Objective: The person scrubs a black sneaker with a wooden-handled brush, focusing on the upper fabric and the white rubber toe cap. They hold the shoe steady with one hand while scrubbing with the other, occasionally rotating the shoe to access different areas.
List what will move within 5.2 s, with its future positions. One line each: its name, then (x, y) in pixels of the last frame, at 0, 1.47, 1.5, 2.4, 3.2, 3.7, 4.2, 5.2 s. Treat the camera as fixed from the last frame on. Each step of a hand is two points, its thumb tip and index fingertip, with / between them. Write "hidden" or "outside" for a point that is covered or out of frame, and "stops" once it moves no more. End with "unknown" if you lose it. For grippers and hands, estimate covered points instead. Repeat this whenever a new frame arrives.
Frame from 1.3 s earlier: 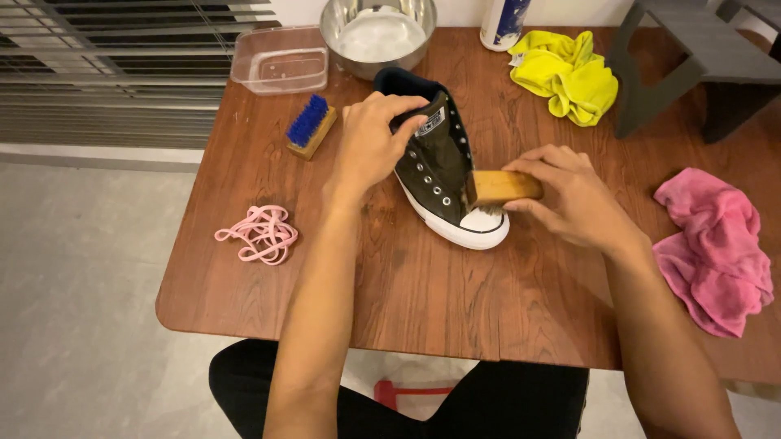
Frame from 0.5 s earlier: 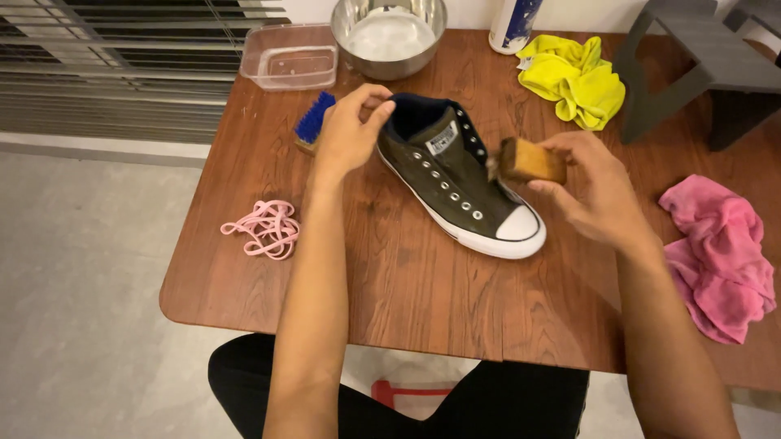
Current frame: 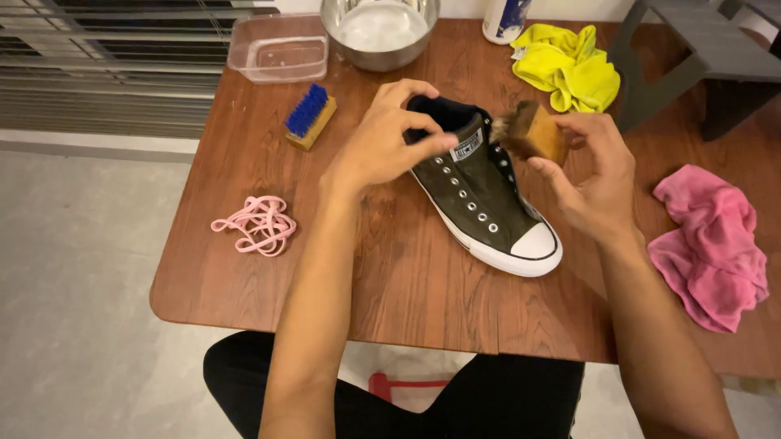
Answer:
wooden brush with brown bristles: (531, 133) (514, 132) (507, 137) (519, 151) (513, 186) (537, 138) (517, 198) (560, 122)
left hand: (455, 142)/(446, 149) (456, 164)/(484, 134) (456, 164)/(482, 132) (454, 164)/(481, 128) (453, 166)/(482, 128) (459, 164)/(490, 128) (457, 164)/(489, 125) (463, 174)/(448, 154)
right hand: (533, 155)/(554, 123) (513, 159)/(533, 123) (507, 164)/(527, 126) (527, 161)/(548, 108) (516, 187)/(519, 138) (535, 150)/(580, 95) (513, 203)/(510, 155) (558, 139)/(620, 98)

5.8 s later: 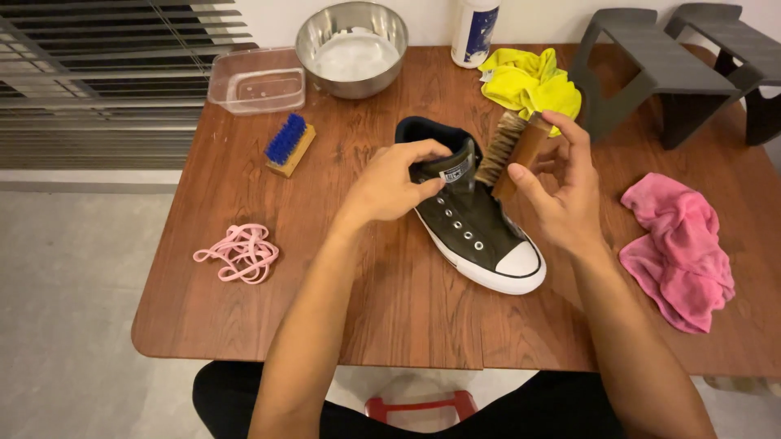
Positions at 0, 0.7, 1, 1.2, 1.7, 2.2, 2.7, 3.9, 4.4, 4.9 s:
wooden brush with brown bristles: (512, 155) (496, 193) (498, 168) (511, 156) (521, 148) (508, 156) (499, 168) (490, 171) (502, 159) (468, 192)
left hand: (444, 183)/(456, 156) (437, 183)/(440, 170) (447, 180)/(462, 160) (456, 184)/(473, 162) (456, 184)/(471, 162) (444, 188)/(465, 160) (438, 189)/(463, 158) (429, 182)/(455, 157) stops
right hand: (516, 167)/(554, 114) (501, 196)/(502, 142) (496, 172)/(521, 118) (512, 161)/(549, 112) (522, 154)/(564, 114) (510, 167)/(545, 117) (495, 224)/(530, 133) (480, 220)/(526, 131) (477, 196)/(543, 125) (462, 245)/(493, 156)

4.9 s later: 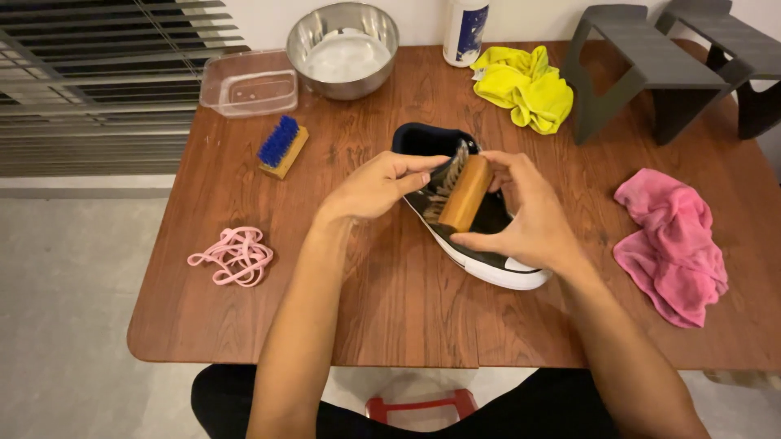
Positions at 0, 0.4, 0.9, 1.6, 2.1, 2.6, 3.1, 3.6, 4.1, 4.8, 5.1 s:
wooden brush with brown bristles: (459, 191) (457, 189) (478, 174) (480, 216) (468, 197) (455, 171) (469, 179) (497, 155) (463, 183) (462, 183) (473, 172)
right hand: (455, 245)/(483, 155) (456, 244)/(483, 154) (461, 221)/(512, 130) (512, 255)/(470, 192) (500, 232)/(459, 175) (465, 205)/(463, 144) (459, 219)/(501, 146) (471, 192)/(542, 124) (455, 236)/(497, 146) (453, 239)/(492, 145) (449, 218)/(504, 130)

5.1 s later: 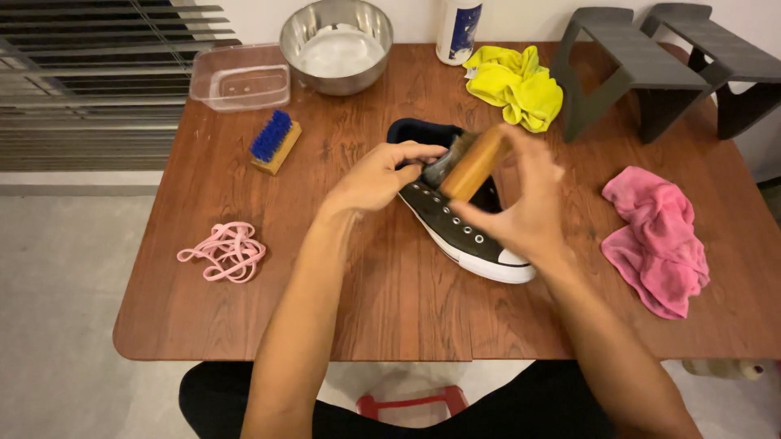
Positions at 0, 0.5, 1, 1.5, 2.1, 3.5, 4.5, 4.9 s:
wooden brush with brown bristles: (471, 165) (464, 173) (500, 148) (484, 156) (490, 152) (465, 174) (499, 143) (485, 153)
right hand: (447, 211)/(502, 124) (453, 227)/(492, 133) (478, 189)/(538, 112) (465, 202)/(522, 121) (470, 192)/(531, 119) (453, 224)/(495, 136) (473, 183)/(542, 113) (460, 195)/(523, 124)

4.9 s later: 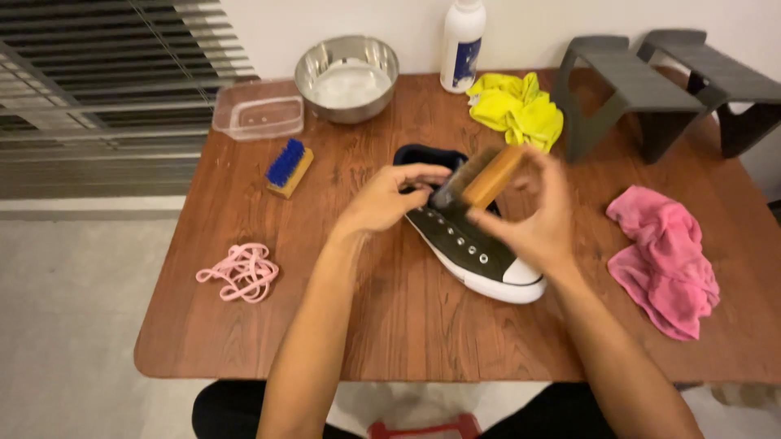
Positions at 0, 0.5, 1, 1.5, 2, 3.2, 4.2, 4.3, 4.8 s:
wooden brush with brown bristles: (486, 176) (482, 175) (471, 188) (467, 202) (475, 189) (487, 181) (516, 158) (515, 155) (475, 200)
right hand: (462, 216)/(520, 148) (468, 220)/(515, 141) (466, 235)/(505, 153) (463, 258)/(495, 164) (456, 233)/(513, 152) (463, 227)/(528, 155) (487, 194)/(559, 129) (486, 193)/(556, 127) (466, 252)/(500, 158)

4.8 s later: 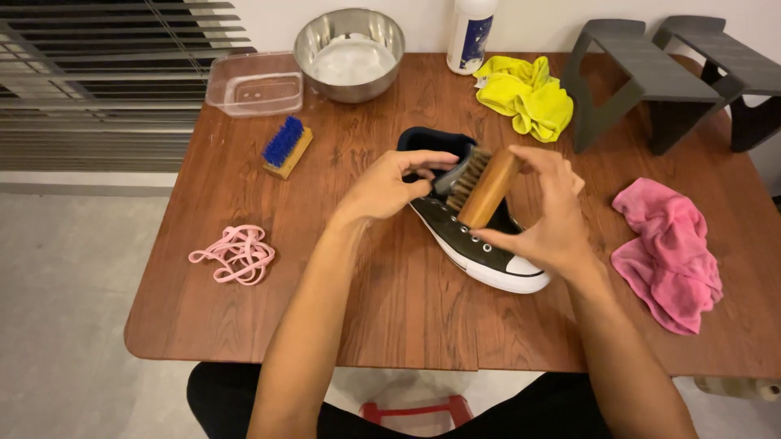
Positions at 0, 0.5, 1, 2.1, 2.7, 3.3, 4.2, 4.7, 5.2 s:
wooden brush with brown bristles: (482, 187) (471, 187) (489, 172) (479, 179) (494, 169) (490, 171) (484, 177) (492, 165) (528, 138)
right hand: (469, 241)/(511, 144) (454, 230)/(501, 153) (467, 211)/(526, 142) (464, 220)/(509, 147) (471, 208)/(536, 139) (467, 211)/(531, 140) (463, 224)/(521, 138) (468, 210)/(538, 130) (492, 178)/(579, 107)

